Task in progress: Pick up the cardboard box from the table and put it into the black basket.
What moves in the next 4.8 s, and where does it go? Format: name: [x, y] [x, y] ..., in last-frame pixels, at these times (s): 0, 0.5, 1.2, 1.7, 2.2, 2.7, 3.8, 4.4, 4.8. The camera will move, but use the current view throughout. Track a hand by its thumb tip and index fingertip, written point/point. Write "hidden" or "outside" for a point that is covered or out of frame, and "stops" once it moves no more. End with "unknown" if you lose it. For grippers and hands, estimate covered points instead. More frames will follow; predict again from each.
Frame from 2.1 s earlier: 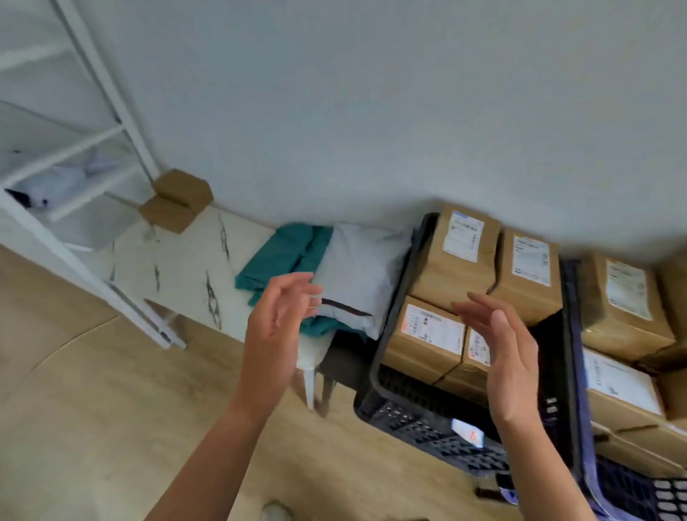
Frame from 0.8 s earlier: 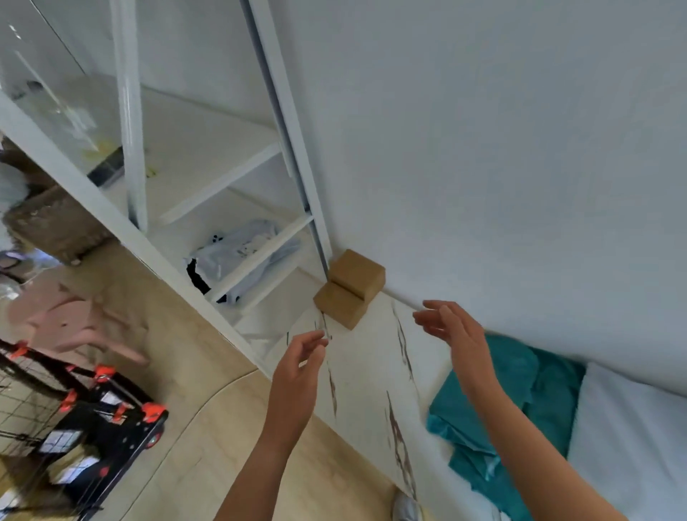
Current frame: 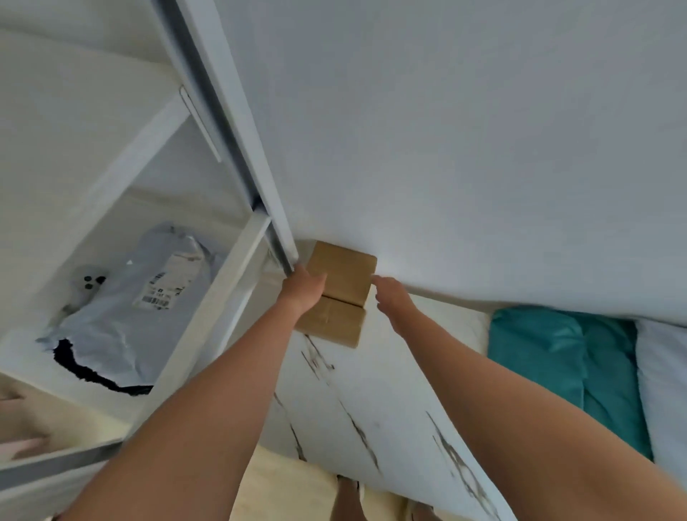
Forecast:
brown cardboard box with white label: [341, 272] [400, 282] outside outside outside outside outside outside outside
left hand: [321, 269]/[298, 263] [379, 283]/[369, 290] outside unknown
right hand: [371, 279]/[369, 281] [432, 292]/[435, 291] outside unknown

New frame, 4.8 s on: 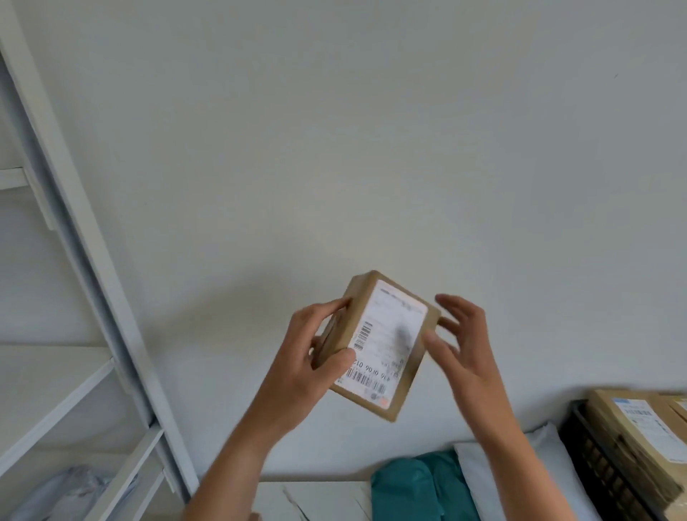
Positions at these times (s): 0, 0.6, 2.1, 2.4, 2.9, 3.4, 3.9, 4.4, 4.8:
brown cardboard box with white label: [378, 345] [404, 344] [413, 311] [390, 314] [367, 326] [371, 391] [534, 476] outside outside
left hand: [354, 352]/[352, 298] [353, 356]/[336, 306] [365, 381]/[358, 296] [368, 364]/[352, 305] [373, 370]/[325, 330] [311, 384]/[323, 369] [466, 449]/[470, 439] outside outside
right hand: [425, 336]/[438, 296] [415, 368]/[425, 334] [445, 376]/[444, 305] [418, 351]/[419, 307] [394, 350]/[392, 345] [397, 394]/[400, 383] [598, 501]/[584, 483] outside outside

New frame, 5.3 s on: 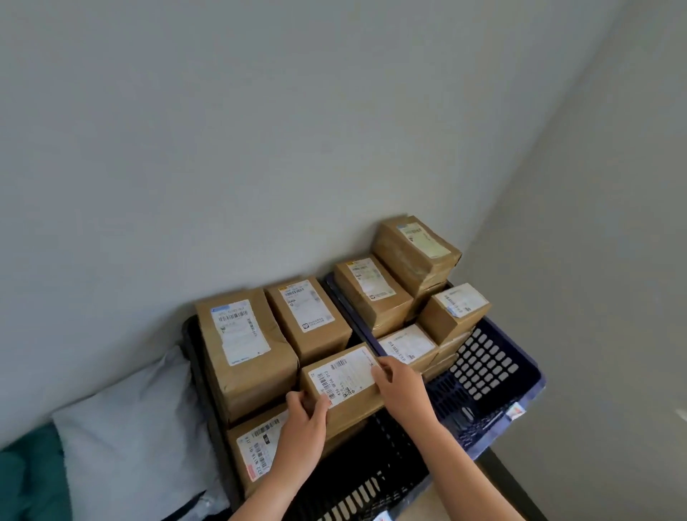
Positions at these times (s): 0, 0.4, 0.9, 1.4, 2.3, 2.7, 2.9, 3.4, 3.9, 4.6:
left hand: [325, 392]/[313, 393] [323, 391]/[296, 374] [340, 397]/[340, 383] [350, 377]/[349, 365] [254, 426]/[232, 403] outside unknown
right hand: [377, 362]/[376, 359] [361, 377]/[360, 352] [357, 404]/[351, 387] [360, 359]/[348, 347] [341, 343]/[314, 332] [42, 511]/outside outside unknown

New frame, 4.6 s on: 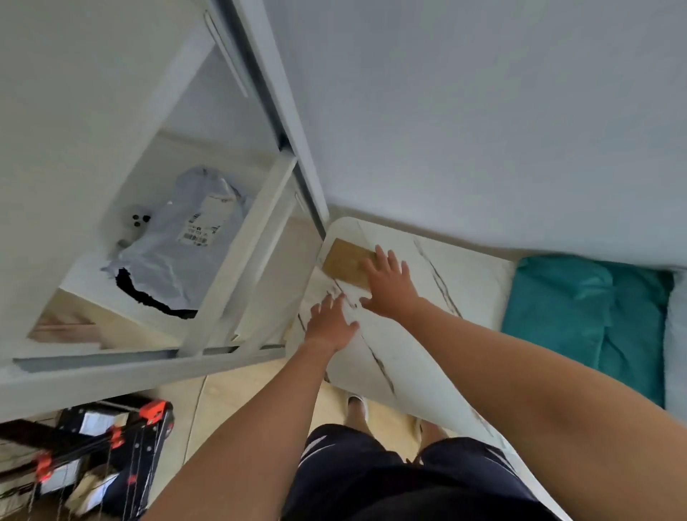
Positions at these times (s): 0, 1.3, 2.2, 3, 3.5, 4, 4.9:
small cardboard box with red writing: [350, 264] [595, 183] [620, 229] [574, 250] outside [644, 219] [609, 333]
left hand: [356, 321]/[340, 294] [587, 208]/[587, 172] [637, 261]/[596, 229] [565, 284]/[540, 274] outside/[656, 217] [673, 273]/[616, 234] [598, 303]/[602, 323]
right hand: [362, 302]/[365, 263] [657, 225]/[599, 184] outside [607, 318]/[627, 267] outside outside outside

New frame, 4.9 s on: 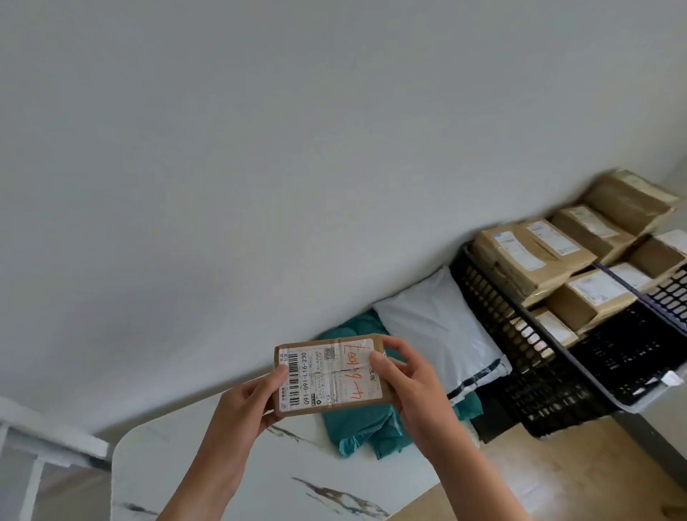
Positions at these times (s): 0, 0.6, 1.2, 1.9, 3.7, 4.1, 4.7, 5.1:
small cardboard box with red writing: [333, 375] [670, 415] outside [610, 319] [561, 316] stops
left hand: [291, 371]/[304, 379] [621, 391]/[610, 407] outside/[670, 313] [611, 334]/[597, 312] unknown
right hand: [373, 356]/[369, 343] outside outside [632, 302]/[623, 291] unknown

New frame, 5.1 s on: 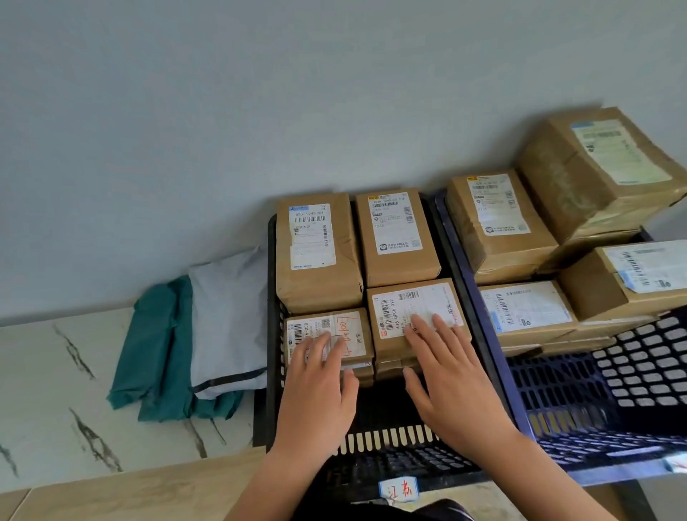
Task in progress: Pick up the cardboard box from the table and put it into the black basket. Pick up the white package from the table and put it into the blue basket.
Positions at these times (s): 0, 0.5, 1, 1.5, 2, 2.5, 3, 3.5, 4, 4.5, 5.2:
white plastic mailer package: [230, 322] [230, 322] [230, 322] [230, 322] [230, 322] [228, 318] [212, 318] [37, 195] outside hidden hidden
left hand: [347, 364]/[341, 331] [344, 360]/[348, 342] [402, 270]/[416, 227] [148, 300]/[171, 263] outside/[9, 274] [167, 337]/[178, 337] [148, 305]/[167, 300] outside outside unknown
right hand: [407, 370]/[409, 329] [415, 362]/[405, 330] [550, 260]/[515, 216] [287, 274]/[278, 236] [25, 296]/[47, 267] [207, 312]/[226, 292] [202, 294]/[243, 297] outside/[1, 173] outside unknown

